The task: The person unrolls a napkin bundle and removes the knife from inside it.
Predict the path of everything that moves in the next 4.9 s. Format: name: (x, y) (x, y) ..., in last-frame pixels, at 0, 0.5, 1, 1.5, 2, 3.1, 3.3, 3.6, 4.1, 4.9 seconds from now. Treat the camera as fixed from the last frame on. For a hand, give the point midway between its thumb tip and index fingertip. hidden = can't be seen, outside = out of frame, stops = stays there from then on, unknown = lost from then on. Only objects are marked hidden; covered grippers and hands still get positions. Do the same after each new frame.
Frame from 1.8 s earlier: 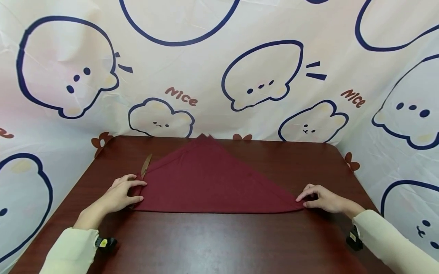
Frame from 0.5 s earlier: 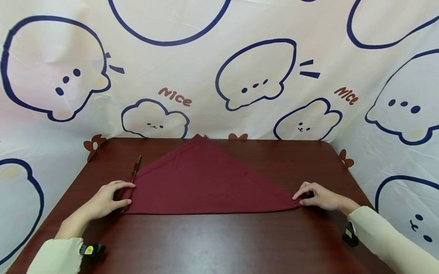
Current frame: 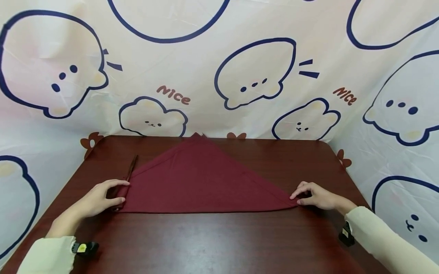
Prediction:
copper-colored table knife: (128, 180) (126, 180) (126, 181) (126, 181) (119, 181) (117, 182) (117, 182) (117, 182) (116, 182) (113, 182)
left hand: (123, 192) (119, 192) (126, 194) (123, 196) (113, 195) (115, 198) (115, 198) (115, 197) (113, 197) (100, 196)

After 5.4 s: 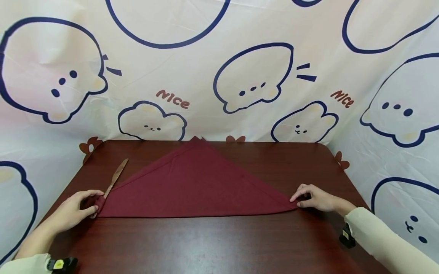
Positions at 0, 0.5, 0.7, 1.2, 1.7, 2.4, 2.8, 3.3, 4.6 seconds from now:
left hand: (96, 201) (108, 203) (105, 203) (101, 202) (97, 201) (94, 201) (87, 202) (96, 204) (79, 201)

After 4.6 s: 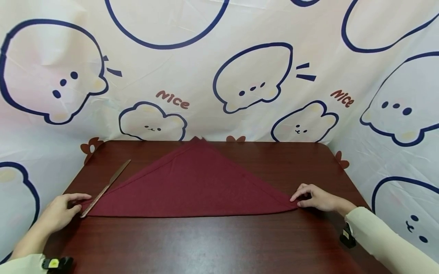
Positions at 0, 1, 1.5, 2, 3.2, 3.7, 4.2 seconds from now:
left hand: (80, 201) (85, 190) (96, 187) (101, 188) (97, 194) (95, 196) (94, 192)

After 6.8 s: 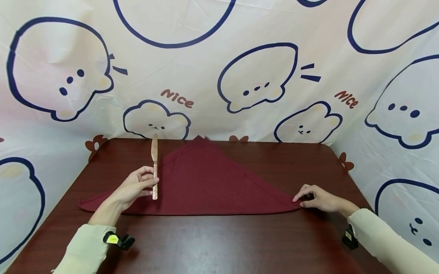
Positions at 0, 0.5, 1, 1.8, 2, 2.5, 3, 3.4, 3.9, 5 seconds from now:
copper-colored table knife: (155, 167) (169, 167) (182, 166) (204, 164) (210, 164) (225, 163) (232, 161) (240, 162) (250, 160) (262, 162)
left hand: (153, 177) (167, 175) (180, 175) (202, 172) (208, 172) (223, 170) (231, 168) (239, 169) (249, 167) (259, 167)

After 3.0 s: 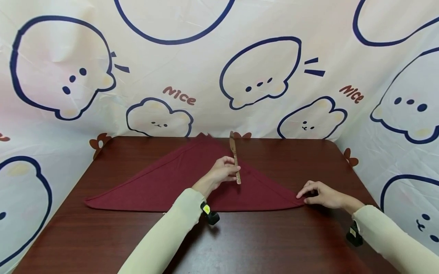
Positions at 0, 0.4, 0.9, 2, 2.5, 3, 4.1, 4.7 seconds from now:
copper-colored table knife: (235, 158) (243, 159) (253, 157) (265, 159) (265, 159) (268, 159) (273, 160) (273, 160)
left hand: (234, 165) (242, 166) (252, 164) (262, 164) (262, 164) (266, 165) (271, 163) (265, 165)

